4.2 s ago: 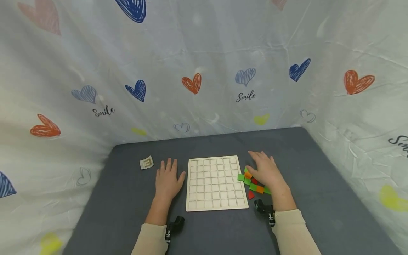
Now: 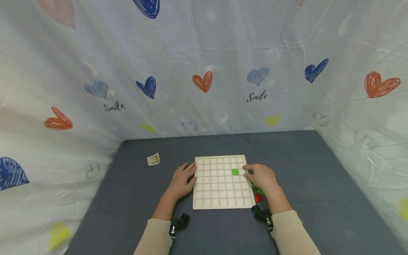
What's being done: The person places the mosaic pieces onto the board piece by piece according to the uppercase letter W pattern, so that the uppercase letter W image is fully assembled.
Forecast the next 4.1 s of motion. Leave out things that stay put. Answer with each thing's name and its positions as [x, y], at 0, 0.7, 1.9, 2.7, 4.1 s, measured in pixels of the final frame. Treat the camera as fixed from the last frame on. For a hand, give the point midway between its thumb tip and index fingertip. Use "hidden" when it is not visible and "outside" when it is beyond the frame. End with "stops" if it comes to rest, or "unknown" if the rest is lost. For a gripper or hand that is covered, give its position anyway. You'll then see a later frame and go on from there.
orange square tile: hidden hidden [271, 172] [253, 166] [237, 179]
right hand: [242, 172] [258, 162] [272, 174] [255, 167] [238, 180]

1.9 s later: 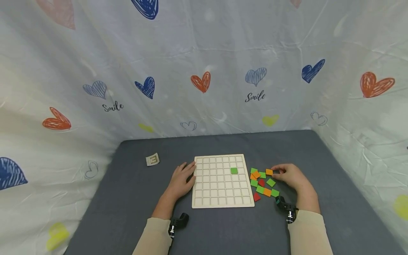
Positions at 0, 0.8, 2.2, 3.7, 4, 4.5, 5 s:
orange square tile: [269, 171] [252, 165] [235, 179] stops
green square tile: [262, 175] [262, 175] [262, 175] [262, 175] [262, 175] [262, 173] [266, 166]
right hand: [270, 173] [254, 167] [236, 179] [259, 167] [264, 174] [264, 174] [268, 168]

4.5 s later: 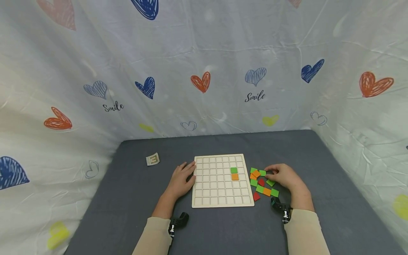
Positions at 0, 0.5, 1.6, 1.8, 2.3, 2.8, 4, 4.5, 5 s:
green square tile: [262, 173] [266, 166] [237, 181] [235, 184] stops
red quarter-circle tile: [261, 182] [261, 182] hidden hidden hidden hidden [263, 181] [263, 180] [257, 173]
right hand: [264, 174] [268, 168] [238, 181] [237, 184] [237, 185] [236, 184] [261, 182] [263, 184] [257, 176]

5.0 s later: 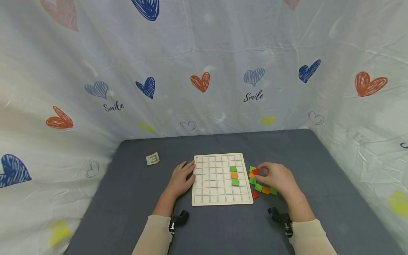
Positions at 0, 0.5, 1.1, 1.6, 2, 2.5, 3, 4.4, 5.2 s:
red quarter-circle tile: [256, 171] [238, 179] [236, 189] stops
green square tile: [269, 180] [269, 180] [269, 180] [269, 180] [269, 180] [269, 180] [268, 179] [231, 184] [228, 189]
right hand: [255, 174] [238, 181] [237, 195] [238, 192] [240, 189] [263, 178] [271, 184] [233, 185] [230, 190]

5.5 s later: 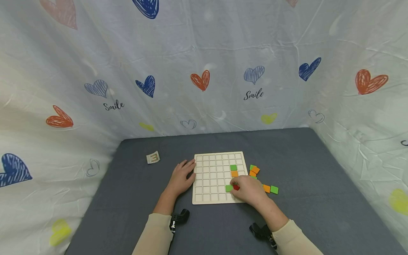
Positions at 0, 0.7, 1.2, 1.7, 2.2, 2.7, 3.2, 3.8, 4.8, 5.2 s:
orange square tile: [256, 169] [256, 169] [256, 169] [256, 169] [259, 165] [249, 164] [228, 177] [221, 190] stops
right hand: [230, 189] [237, 178] [256, 171] [257, 172] [260, 168] [250, 166] [229, 177] [222, 191] [221, 189] [222, 186]

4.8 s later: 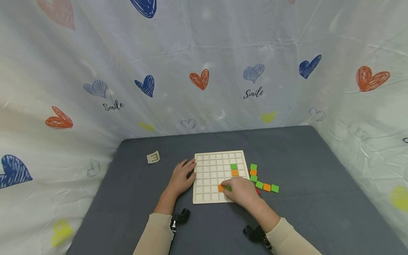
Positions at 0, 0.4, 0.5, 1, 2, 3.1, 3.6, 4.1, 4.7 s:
green square tile: [254, 166] [254, 166] [254, 166] [254, 166] [256, 167] [251, 161] [232, 171] [222, 180] [221, 180]
right hand: [221, 189] [223, 185] [226, 180] [252, 167] [259, 169] [253, 164] [233, 173] [222, 181] [220, 181]

